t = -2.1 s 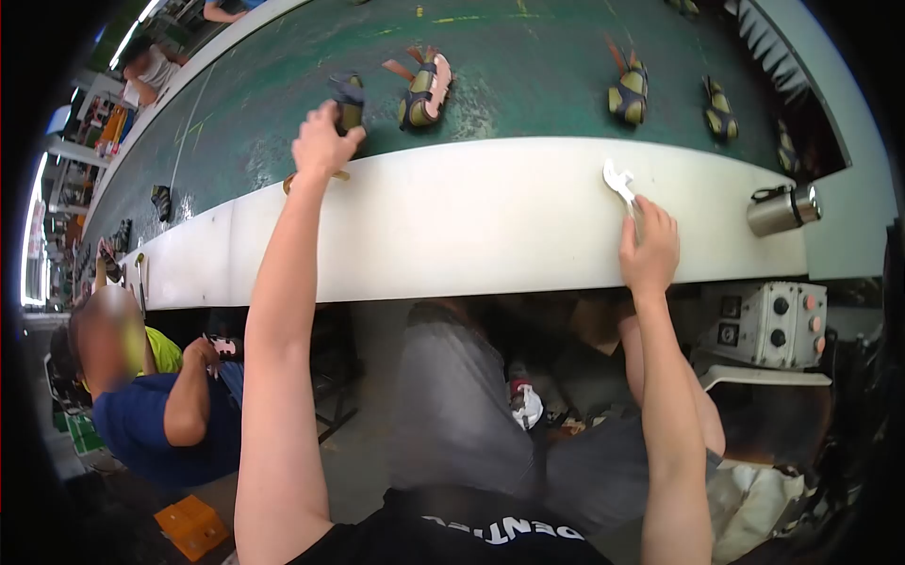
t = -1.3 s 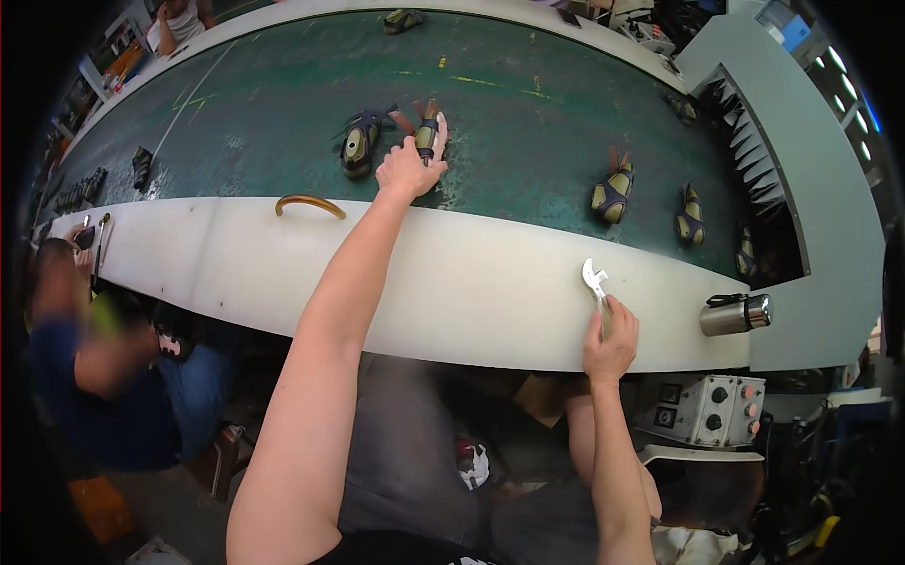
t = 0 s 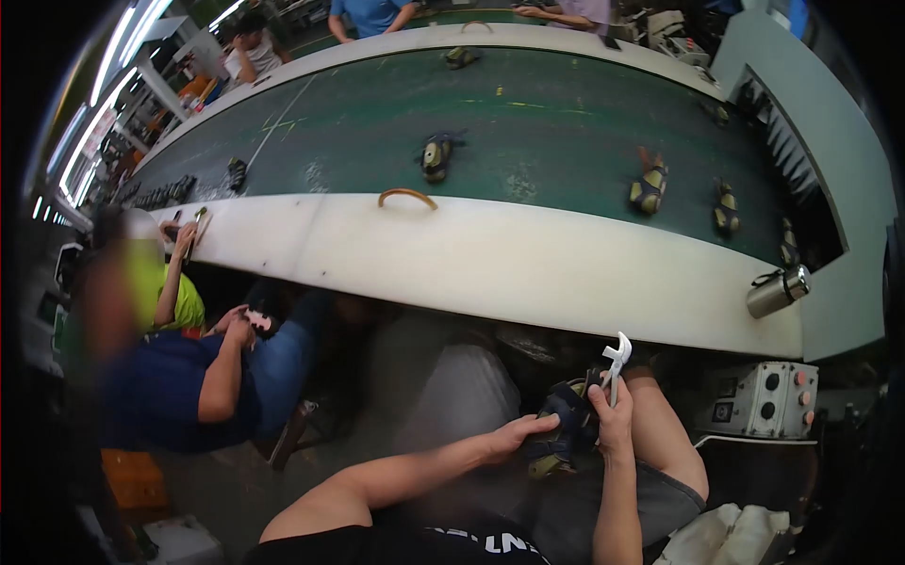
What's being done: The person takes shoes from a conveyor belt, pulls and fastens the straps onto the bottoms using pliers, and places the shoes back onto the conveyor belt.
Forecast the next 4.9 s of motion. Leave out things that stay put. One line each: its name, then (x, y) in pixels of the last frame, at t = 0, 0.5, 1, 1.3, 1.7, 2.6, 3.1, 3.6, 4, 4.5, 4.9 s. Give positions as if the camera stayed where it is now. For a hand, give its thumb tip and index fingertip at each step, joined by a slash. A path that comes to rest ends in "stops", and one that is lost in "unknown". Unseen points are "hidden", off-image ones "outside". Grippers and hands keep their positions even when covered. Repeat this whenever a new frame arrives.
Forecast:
metal lasting pliers: (617, 367) (606, 364) (596, 351) (615, 383) (569, 421) (559, 453) (650, 424) (556, 431) (548, 426) (574, 431) (582, 417)
navy strap sandal on green last: (563, 428) (536, 425) (529, 424) (534, 400) (530, 415) (543, 422) stops
left hand: (554, 420)/(570, 425) (522, 385)/(546, 392) (513, 385)/(546, 410) (520, 388)/(517, 359) (525, 375)/(544, 371) (549, 376)/(557, 380) (534, 371)/(548, 382) (538, 372)/(555, 377) (543, 368)/(561, 376) (541, 373)/(561, 381) (547, 379)/(561, 384)
right hand: (589, 386)/(596, 382) (571, 384)/(587, 368) (563, 378)/(576, 364) (571, 407)/(596, 393) (532, 451)/(558, 426) (544, 447)/(546, 447) (628, 443)/(681, 404) (555, 449)/(572, 407) (545, 457)/(543, 416) (558, 451)/(565, 441) (579, 426)/(570, 424)

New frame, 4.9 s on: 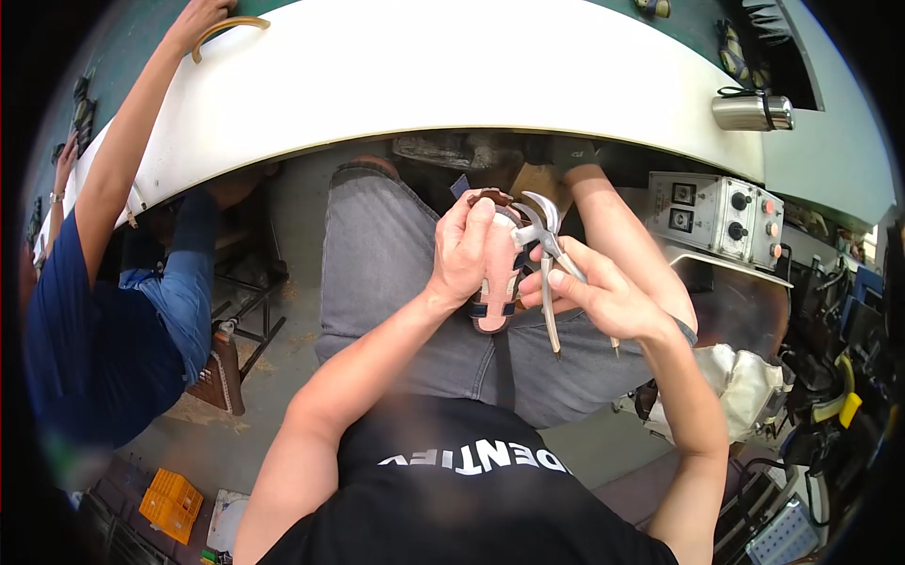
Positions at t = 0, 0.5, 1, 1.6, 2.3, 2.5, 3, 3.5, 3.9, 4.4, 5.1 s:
metal lasting pliers: (550, 251) (538, 258) (541, 264) (535, 241) (515, 228) (525, 223) (529, 247) (530, 241) (530, 244) (525, 243) (515, 239)
right hand: (550, 267)/(533, 261) (530, 277)/(526, 267) (534, 283)/(529, 267) (559, 286)/(565, 266) (525, 263)/(524, 194) (530, 254)/(534, 185) (543, 280)/(536, 201) (530, 268)/(532, 199) (546, 284)/(536, 209) (551, 287)/(528, 211) (548, 287)/(526, 211)

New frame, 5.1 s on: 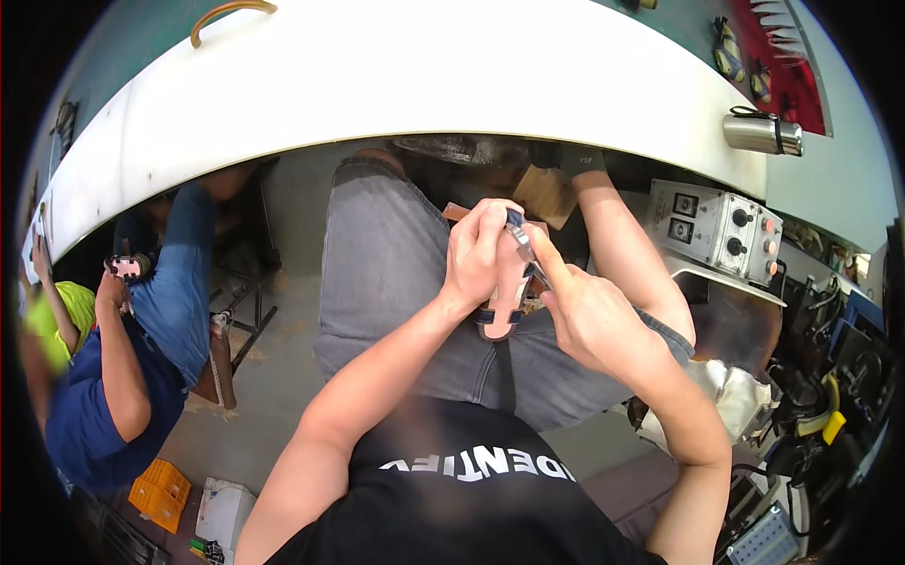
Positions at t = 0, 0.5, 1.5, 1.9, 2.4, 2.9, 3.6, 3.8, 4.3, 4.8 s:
metal lasting pliers: (529, 254) (609, 233) (611, 217) (630, 209) (621, 195) (617, 191) (633, 200) (659, 199) (644, 160) (616, 220)
navy strap sandal on green last: (506, 274) (509, 271) (505, 267) (423, 85) outside outside stops
navy strap sandal on green last: hidden hidden outside outside outside outside (506, 87) (527, 190) (538, 269) (493, 227)
left hand: (495, 205)/(518, 212) (495, 207)/(518, 216) (524, 283)/(490, 202) (504, 81)/(437, 4) outside outside (510, 80)/(522, 64) (519, 191)/(538, 151) (502, 229)/(554, 272) (480, 219)/(481, 177)
right hand: (558, 303)/(542, 227) (616, 274)/(623, 175) (610, 228)/(637, 173) (628, 215)/(655, 174) (612, 209)/(636, 162) (605, 208)/(632, 159) (613, 207)/(620, 194) (635, 203)/(642, 189) (595, 194)/(616, 163) (570, 239)/(592, 211)

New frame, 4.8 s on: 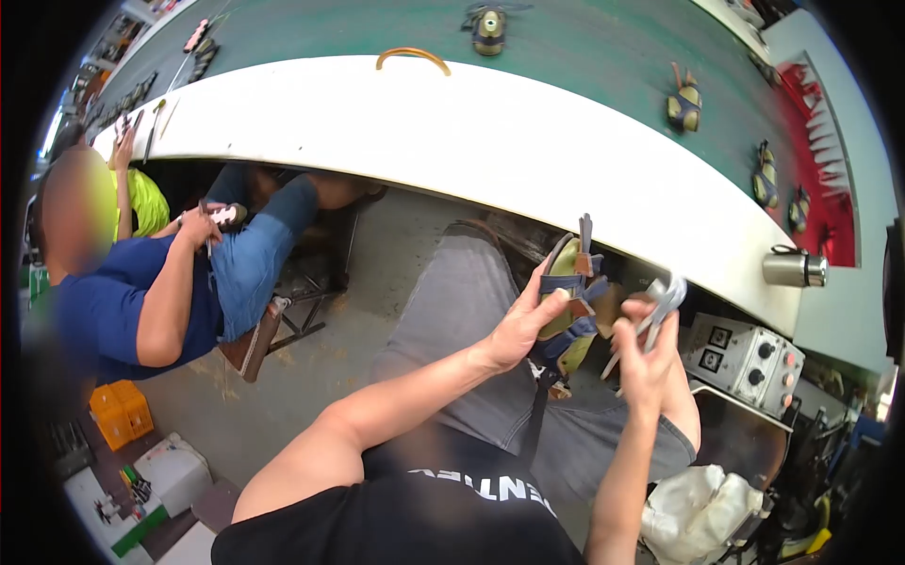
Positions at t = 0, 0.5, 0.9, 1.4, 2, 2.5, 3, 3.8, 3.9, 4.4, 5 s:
metal lasting pliers: (655, 316) (593, 361) (580, 372) (564, 386) (670, 375) (589, 365) (606, 351) (595, 357) (598, 361) (594, 334) (589, 314)
navy strap sandal on green last: (566, 301) (573, 332) (565, 338) (558, 345) stops
left hand: (561, 290)/(566, 263) (561, 319)/(565, 285) (576, 279)/(589, 292) (569, 287)/(580, 299) (565, 282)/(577, 297) (561, 280)/(581, 297) (569, 297)/(584, 297) stops
right hand: (618, 325)/(639, 307) (550, 375)/(584, 344) (550, 373)/(572, 341) (541, 375)/(557, 360) (660, 386)/(707, 354) (573, 379)/(606, 338) (597, 357)/(589, 351) (582, 365)/(584, 361) (588, 372)/(593, 363) (599, 369)/(611, 362) (589, 345)/(607, 294)

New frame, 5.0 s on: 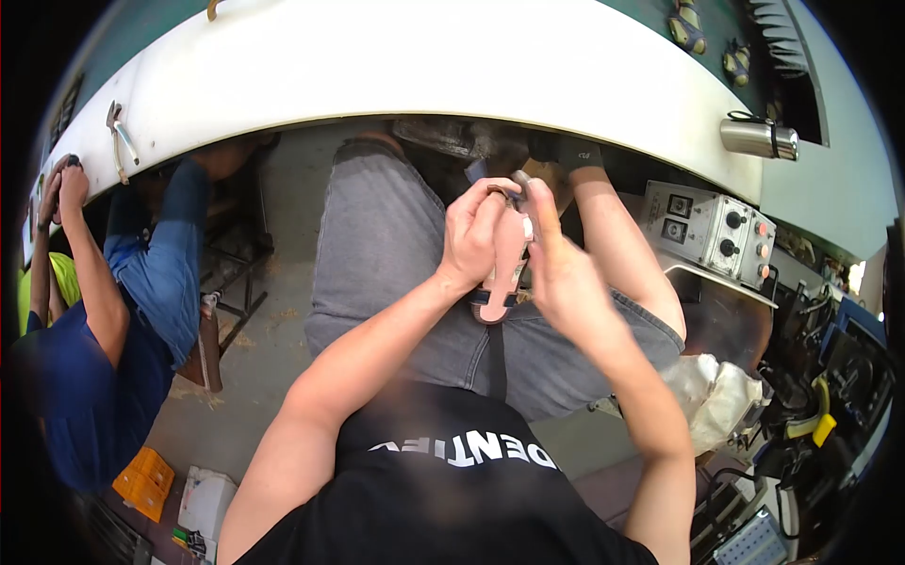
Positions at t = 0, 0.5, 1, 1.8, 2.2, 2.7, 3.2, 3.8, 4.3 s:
metal lasting pliers: (527, 212) (553, 242) (544, 241) (546, 249) (548, 259) (532, 240) (582, 253) (511, 196) (652, 202)
left hand: (495, 196)/(514, 193) (497, 205)/(518, 190) (496, 199)/(524, 183) (507, 191)/(527, 203) (496, 189)/(519, 199) (498, 193)/(520, 202) (499, 189)/(519, 197) (480, 183)/(513, 191) (521, 265)/(488, 184)
right hand: (536, 250)/(545, 184) (552, 266)/(574, 191) (544, 268)/(544, 201) (559, 290)/(554, 216) (551, 297)/(557, 220) (549, 290)/(544, 215) (594, 284)/(583, 199) (534, 257)/(521, 182) (640, 213)/(680, 174)

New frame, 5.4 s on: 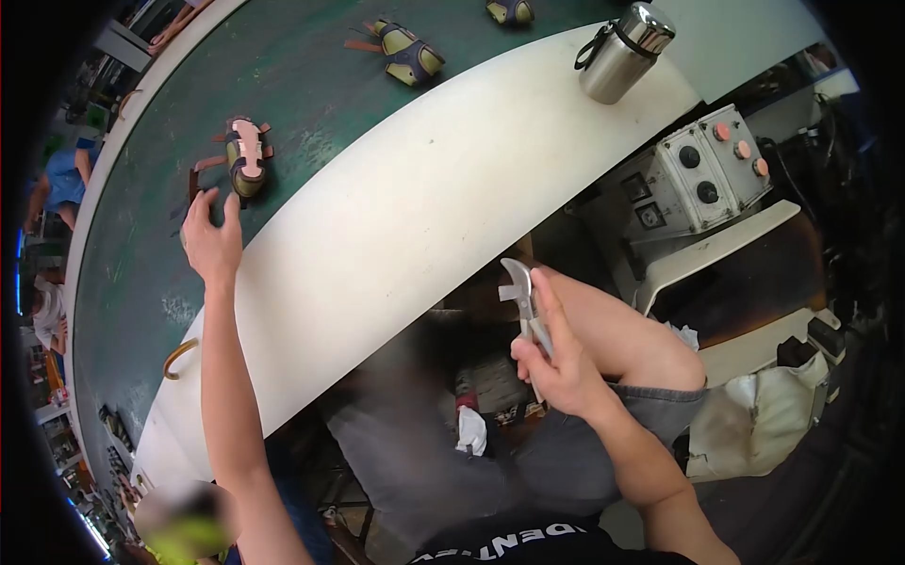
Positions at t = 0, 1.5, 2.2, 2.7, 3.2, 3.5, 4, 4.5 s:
metal lasting pliers: (527, 311) (458, 363) (492, 407) (485, 462) (502, 456) (511, 432) (461, 444) (471, 437)
navy strap sandal on green last: (199, 206) (179, 292) (179, 292) (179, 292) (179, 292) (179, 292) (179, 292) hidden
navy strap sandal on green last: (246, 155) (439, 463) (405, 437) (433, 467) (445, 454) (451, 454) (444, 460) (444, 461)
left hand: (233, 197)/(213, 190) (400, 455)/(459, 441) (414, 457)/(363, 413) (380, 435)/(401, 401) (404, 413)/(429, 403) (411, 413)/(430, 398) (410, 419)/(422, 407) (408, 420)/(424, 408)
right hand: (518, 346)/(537, 275) (452, 413)/(450, 367) (470, 457)/(478, 412) (464, 494)/(460, 432) (477, 470)/(485, 443) (493, 455)/(506, 439) (463, 463)/(458, 450) (473, 456)/(468, 444)

